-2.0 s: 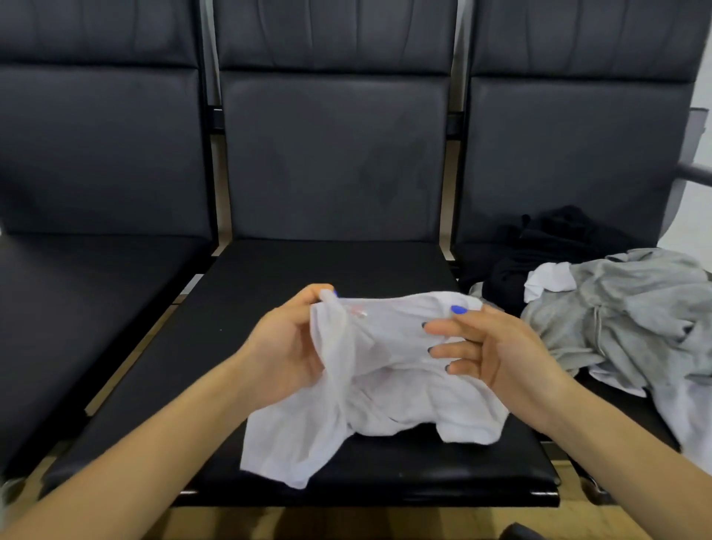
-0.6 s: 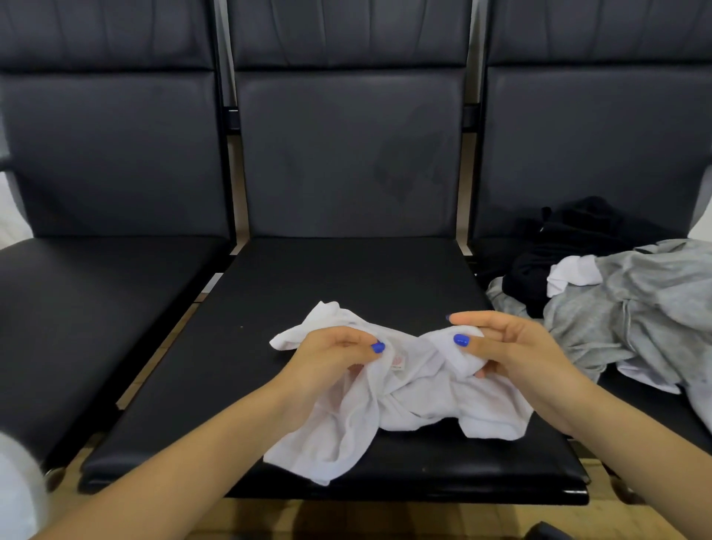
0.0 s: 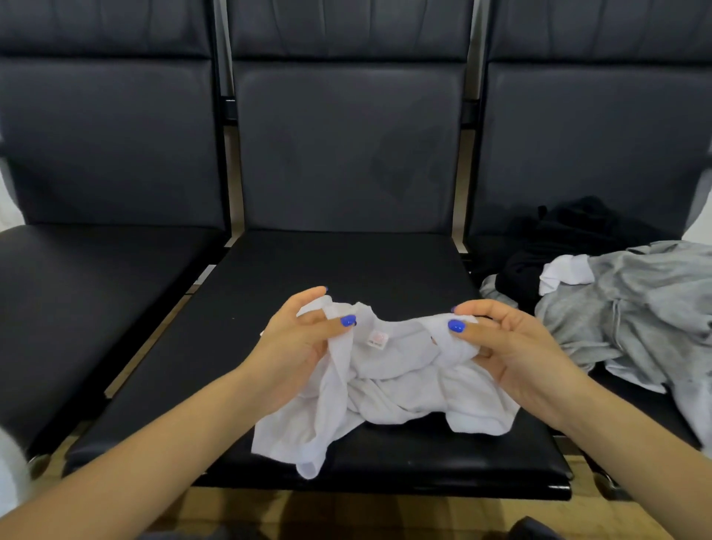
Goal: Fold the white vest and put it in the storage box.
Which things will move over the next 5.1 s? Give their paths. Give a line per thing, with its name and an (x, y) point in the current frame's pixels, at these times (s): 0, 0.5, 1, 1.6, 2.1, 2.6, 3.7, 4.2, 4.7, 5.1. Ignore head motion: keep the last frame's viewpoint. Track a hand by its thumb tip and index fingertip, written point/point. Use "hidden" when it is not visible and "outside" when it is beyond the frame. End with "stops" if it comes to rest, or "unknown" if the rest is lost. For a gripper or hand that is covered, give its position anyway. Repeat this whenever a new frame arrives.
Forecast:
white vest: (384, 384) (379, 386) (378, 381) (334, 368) hidden hidden (344, 323) (343, 317) (346, 311) (343, 329)
left hand: (352, 321)/(336, 289) (344, 309)/(347, 283) (330, 306)/(338, 299) outside unknown
right hand: (454, 331)/(446, 316) (445, 337)/(435, 318) (444, 317)/(445, 312) outside/(593, 10) unknown

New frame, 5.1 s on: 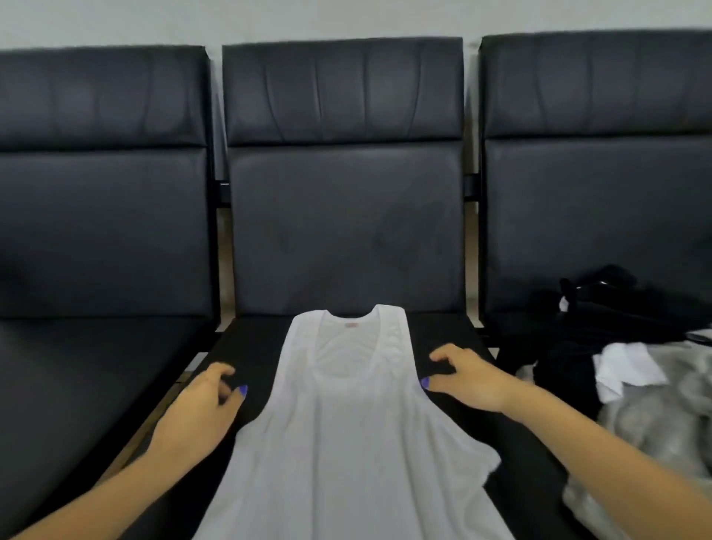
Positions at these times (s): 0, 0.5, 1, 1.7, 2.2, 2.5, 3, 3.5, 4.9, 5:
white vest: (350, 451) outside outside (339, 526) (347, 523) (351, 516) (346, 508) (357, 500) (355, 483) (355, 483)
left hand: (242, 388)/(236, 374) outside (85, 533)/outside (142, 501)/(162, 442) (169, 479)/(185, 432) (226, 450)/(204, 450) (223, 442)/(191, 477) (191, 416)/(191, 446) (255, 397)/(246, 410) (278, 388)/(261, 406)
right hand: (419, 377)/(426, 353) (446, 534)/(485, 475) (540, 481)/(527, 487) (480, 448)/(470, 393) (520, 438)/(510, 401) (514, 441)/(499, 408) (488, 414)/(498, 422) (543, 402)/(540, 411) (424, 382)/(442, 394) (409, 371)/(427, 380)

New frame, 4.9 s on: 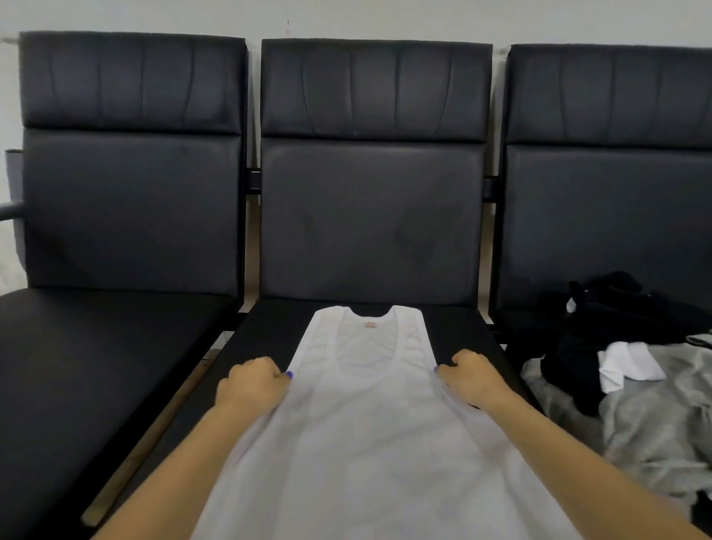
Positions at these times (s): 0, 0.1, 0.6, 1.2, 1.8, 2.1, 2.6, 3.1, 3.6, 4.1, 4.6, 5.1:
white vest: (373, 457) (373, 457) (372, 433) (374, 429) (376, 434) (372, 439) (370, 461) (370, 461) (361, 467) (367, 470) (370, 491) (380, 526)
left hand: (286, 370)/(277, 381) (305, 365)/(290, 379) (316, 344)/(298, 337) (335, 319)/(345, 325) (328, 303)/(332, 301) (324, 293)/(324, 297) (282, 319)/(282, 303) (214, 434)/(192, 453) (189, 432)/(193, 436) (226, 406)/(237, 381) (223, 426)/(198, 407) (198, 441)/(173, 465)
right hand: (439, 367)/(455, 379) (425, 357)/(441, 366) (412, 337)/(421, 342) (407, 312)/(400, 310) (413, 306)/(417, 303) (408, 303)/(411, 304) (423, 318)/(438, 302) (532, 449)/(538, 438) (527, 428)/(553, 450) (537, 405)/(543, 414) (534, 420)/(567, 448) (607, 506)/outside

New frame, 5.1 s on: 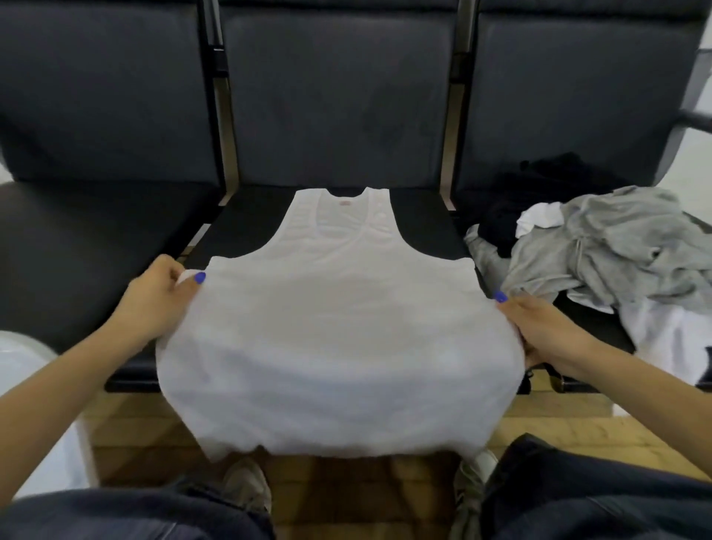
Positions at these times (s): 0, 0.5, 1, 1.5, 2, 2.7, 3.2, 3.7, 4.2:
white vest: (343, 328) (342, 334) (341, 335) (341, 336) (346, 326) (350, 302) (340, 279) (341, 258) (334, 242)
left hand: (201, 268)/(186, 285) (223, 293)/(232, 280) (261, 294)/(255, 265) (262, 287)/(256, 261) (279, 276)/(274, 253) (291, 230)/(284, 216) (313, 197)/(309, 194) (288, 161)/(286, 164) (272, 97)/(268, 97)
right hand: (491, 296)/(488, 328) (479, 326)/(477, 313) (465, 296)/(473, 304) (481, 288)/(492, 304) (477, 260)/(487, 268) (401, 234)/(406, 222) (370, 204)/(378, 198) (370, 163)/(375, 160) (383, 105)/(386, 103)

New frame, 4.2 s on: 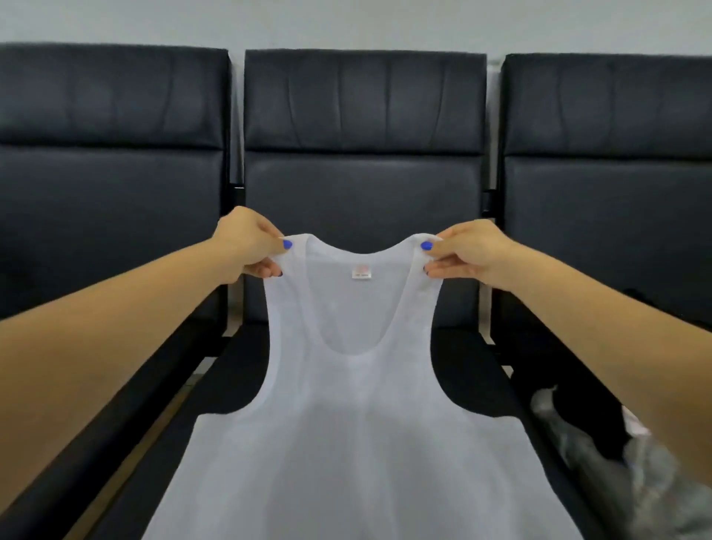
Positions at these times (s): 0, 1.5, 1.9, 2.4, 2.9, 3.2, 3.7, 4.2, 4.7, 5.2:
white vest: (362, 445) outside outside outside outside outside outside outside outside (362, 506)
right hand: (421, 252)/(424, 250) outside (519, 492)/(527, 502) (514, 456)/(538, 470) (565, 466)/(544, 434) (582, 466)/(554, 432) (541, 469)/(536, 460) (554, 508)/(581, 488) (607, 486)/(603, 493) (536, 301)/(539, 301)

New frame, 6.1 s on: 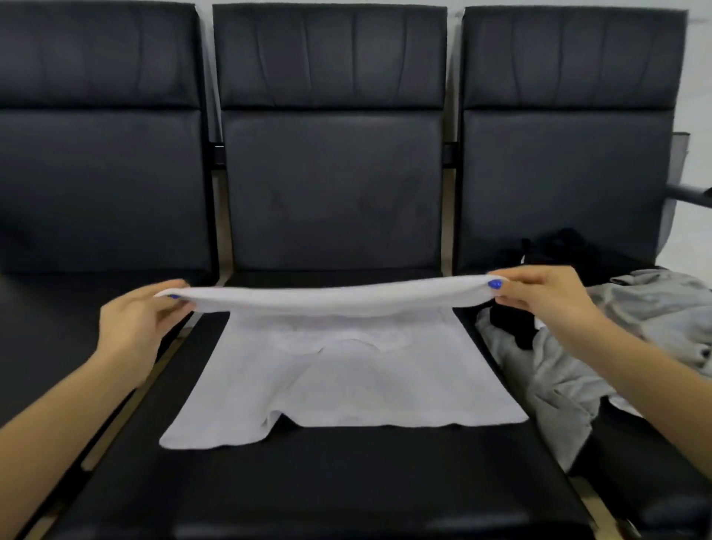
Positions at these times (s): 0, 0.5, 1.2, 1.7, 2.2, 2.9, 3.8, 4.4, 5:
white vest: (343, 356) (344, 376) (358, 392) (367, 390) (370, 394) (396, 422) (312, 434) (307, 446) (347, 466)
left hand: (176, 301)/(182, 282) (182, 441)/(207, 423) (151, 462)/(197, 449) (218, 396)/(242, 388) (363, 449)/(357, 386) (300, 364)/(314, 364) (262, 395)/(278, 379) (267, 394)/(282, 362) (334, 449)/(332, 399)
right hand: (492, 283)/(485, 270) (509, 412)/(493, 410) (552, 415)/(540, 419) (499, 386)/(525, 406) (498, 382)/(514, 384) (504, 317)/(523, 314) (226, 474)/(229, 454) (299, 515)/(274, 446) (403, 413)/(400, 397)

